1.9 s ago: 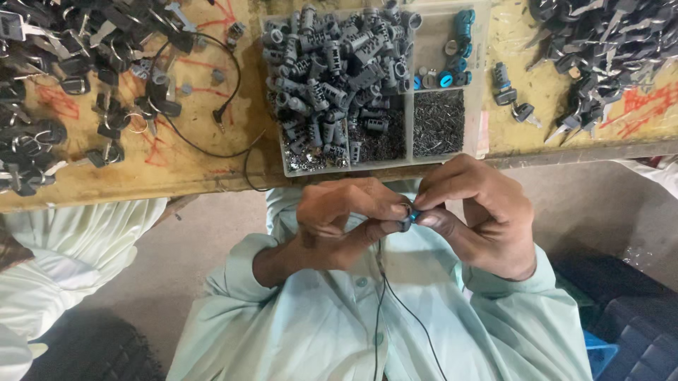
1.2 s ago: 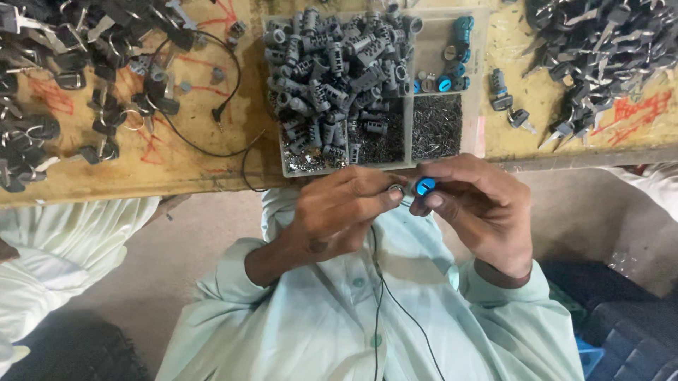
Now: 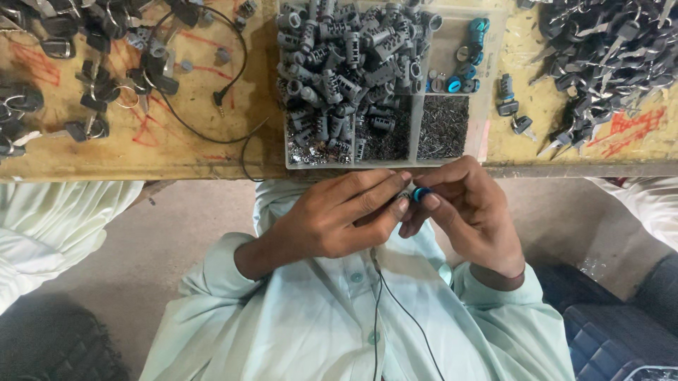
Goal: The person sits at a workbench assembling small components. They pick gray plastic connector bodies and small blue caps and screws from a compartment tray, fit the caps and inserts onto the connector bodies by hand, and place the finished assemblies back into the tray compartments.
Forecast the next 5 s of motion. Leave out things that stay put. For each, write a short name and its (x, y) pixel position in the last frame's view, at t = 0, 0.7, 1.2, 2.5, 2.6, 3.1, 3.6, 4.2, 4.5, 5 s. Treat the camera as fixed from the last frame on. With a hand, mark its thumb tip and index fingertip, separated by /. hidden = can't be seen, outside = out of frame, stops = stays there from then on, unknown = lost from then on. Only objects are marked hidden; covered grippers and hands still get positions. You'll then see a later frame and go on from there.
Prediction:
gray lock cylinder body: (405, 197) (385, 197) (394, 202) (375, 180) (387, 188) hidden hidden hidden hidden hidden
blue cap: (420, 195) (390, 191) (406, 203) (385, 183) (396, 190) hidden hidden hidden hidden hidden
key pair with blue-capped lock cylinder: (511, 108) (511, 108) (513, 115) (393, 161) (397, 169) hidden hidden hidden hidden hidden
left hand: (391, 212)/(394, 204) (381, 214)/(387, 206) (406, 205)/(409, 188) (379, 190)/(378, 174) (390, 195)/(389, 182) (340, 192)/(344, 178) (302, 165)/(309, 146) (290, 183)/(309, 165) (289, 178)/(305, 161) (316, 170)/(314, 159)
right hand: (431, 198)/(430, 182) (393, 197)/(402, 186) (512, 136)/(528, 116) (379, 208)/(407, 165) (386, 209)/(410, 171) (479, 134)/(506, 82) (405, 151)/(398, 141) (397, 149)/(397, 139) (383, 155)/(388, 144) (385, 152)/(390, 143)

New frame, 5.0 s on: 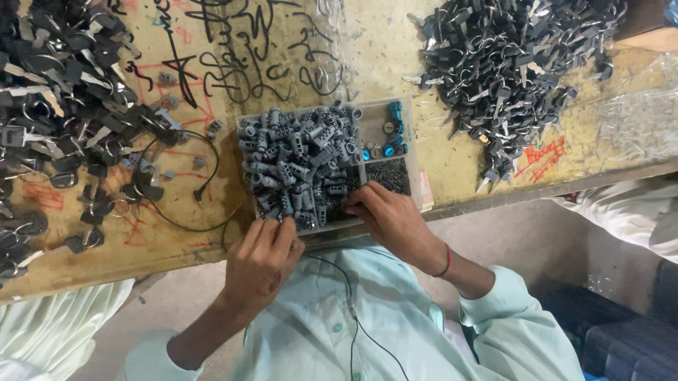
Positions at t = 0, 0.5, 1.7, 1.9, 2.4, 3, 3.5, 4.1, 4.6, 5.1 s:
gray lock cylinder body: (336, 190) (336, 190) (336, 190) (336, 190) (336, 190) (336, 190) (336, 190) (336, 190) (367, 227) (356, 238)
left hand: (293, 239)/(290, 230) (297, 235)/(298, 224) (355, 237)/(354, 228) (351, 239)/(350, 232) (357, 241)/(357, 234) (359, 237)/(364, 230) (360, 243)/(361, 233) (356, 258)/(360, 254) (351, 247)/(355, 244) (354, 247)/(347, 244)
right hand: (351, 212)/(354, 204) (355, 208)/(358, 200) (370, 223)/(365, 210) (399, 199)/(406, 192) (404, 194)/(400, 192) (377, 240)/(382, 231) (375, 240)/(380, 230) (369, 219)/(367, 204) (376, 237)/(366, 210) (374, 233)/(360, 227)

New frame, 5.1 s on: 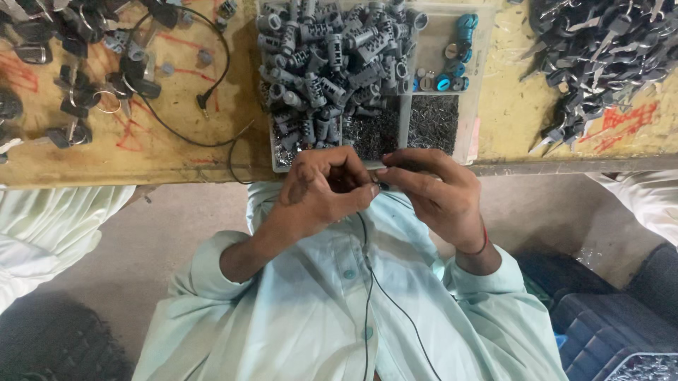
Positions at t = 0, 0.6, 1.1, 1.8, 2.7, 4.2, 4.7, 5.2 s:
gray lock cylinder body: (382, 184) (385, 185) (378, 176) hidden (399, 174) (377, 174) (389, 191) (435, 151)
blue cap: hidden hidden hidden hidden (415, 174) (391, 174) (398, 191) (437, 155)
pair of black-headed keys on a ring: hidden hidden hidden hidden hidden (602, 29) (409, 188) (508, 96)
left hand: (374, 191)/(366, 186) (377, 195)/(367, 192) (374, 177)/(369, 174) (385, 210)/(386, 199) (385, 190)/(394, 179) (388, 183)/(388, 160) (385, 193)/(384, 185) (321, 173)/(320, 159)
right hand: (399, 179)/(385, 170) (395, 181)/(385, 171) (402, 184)/(389, 171) (445, 53)/(455, 49) (431, 171)/(424, 158) (604, 26)/(589, 25) (416, 195)/(407, 165) (513, 113)/(537, 68)

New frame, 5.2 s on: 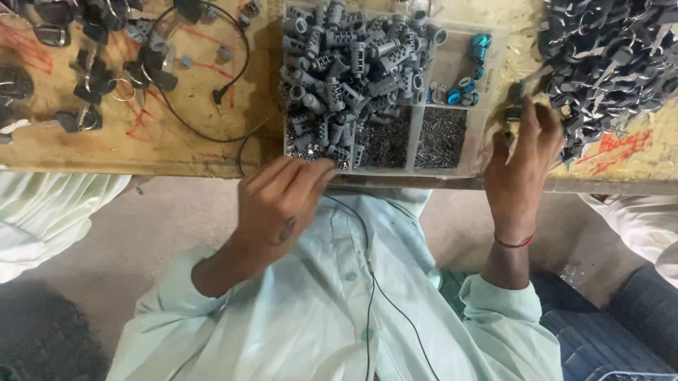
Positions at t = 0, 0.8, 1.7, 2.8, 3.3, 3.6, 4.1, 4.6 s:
gray lock cylinder body: (438, 163) (529, 95) stops
blue cap: (442, 166) (519, 104) stops
pair of black-headed keys on a ring: (514, 114) (500, 129) stops
left hand: (327, 176)/(328, 162) (316, 174)/(318, 165) (381, 180)/(391, 167) (386, 184)/(388, 173) (391, 197)/(395, 187) (393, 186)/(394, 180) (392, 185)/(392, 176) (382, 208)/(385, 206)
right hand: (516, 131)/(543, 90) (403, 159)/(399, 155) (418, 173)/(412, 173) (403, 180)/(411, 165) (447, 146)/(452, 140) (437, 157)/(441, 150) (410, 185)/(416, 178) (405, 160)/(411, 152)

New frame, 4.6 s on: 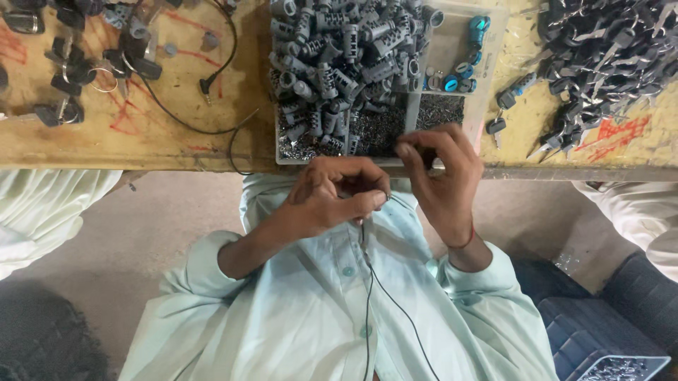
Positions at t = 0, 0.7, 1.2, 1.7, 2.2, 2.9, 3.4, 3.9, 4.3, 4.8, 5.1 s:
blue cap: hidden hidden hidden hidden hidden hidden hidden (482, 48) (527, 43) (496, 59) (470, 41)
left hand: (379, 200)/(382, 198) (388, 204)/(389, 196) (377, 180)/(379, 178) (379, 178)/(382, 173) (386, 182)/(383, 176) (383, 173)/(382, 165) (391, 210)/(396, 196) (393, 206)/(397, 192) stops
right hand: (402, 150)/(408, 142) (383, 139)/(393, 115) (402, 180)/(406, 164) (400, 169)/(397, 150) (414, 176)/(396, 149) (409, 182)/(394, 154) (480, 46)/(493, 41) (495, 55)/(496, 44) (528, 48)/(518, 39) (500, 56)/(505, 49) (489, 61)/(493, 51)

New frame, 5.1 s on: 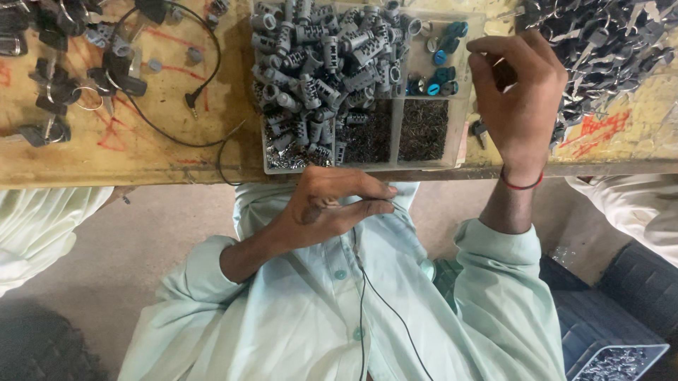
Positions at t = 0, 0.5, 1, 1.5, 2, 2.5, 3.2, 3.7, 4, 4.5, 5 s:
gray lock cylinder body: (508, 81) (508, 81) (508, 81) (508, 81) (508, 81) (506, 85) (427, 149) (391, 139) (381, 190) hidden hidden
blue cap: (499, 91) (499, 91) (499, 91) (499, 91) (499, 91) (505, 97) (433, 153) (392, 149) (388, 197) hidden hidden
pair of black-headed keys on a ring: (478, 127) (478, 127) (478, 127) (478, 127) (478, 127) (506, 118) (438, 175) (399, 183) (398, 234) hidden hidden
gray lock cylinder body: hidden hidden (388, 179) (390, 178) (383, 195) (388, 197) (380, 182) (374, 190) (413, 260) hidden hidden
blue cap: hidden hidden (416, 173) (400, 174) (390, 197) (400, 198) (390, 182) (382, 190) (410, 245) hidden hidden
left hand: (386, 210)/(389, 198) (385, 214)/(389, 202) (379, 194)/(377, 190) (377, 190)/(375, 189) (385, 206)/(400, 179) (398, 209)/(403, 182) (384, 190)/(387, 172) (376, 200)/(372, 183) (377, 224)/(374, 221) (303, 160)/(298, 154) (301, 159)/(296, 158)
right hand: (471, 64)/(474, 54) (447, 71)/(449, 60) (432, 175)/(420, 159) (406, 177)/(412, 171) (385, 196)/(389, 165) (492, 129)/(513, 115) (415, 181)/(445, 176) (374, 219)/(402, 181) (395, 274)/(387, 218) (379, 163)/(385, 153) (381, 149)/(387, 142)

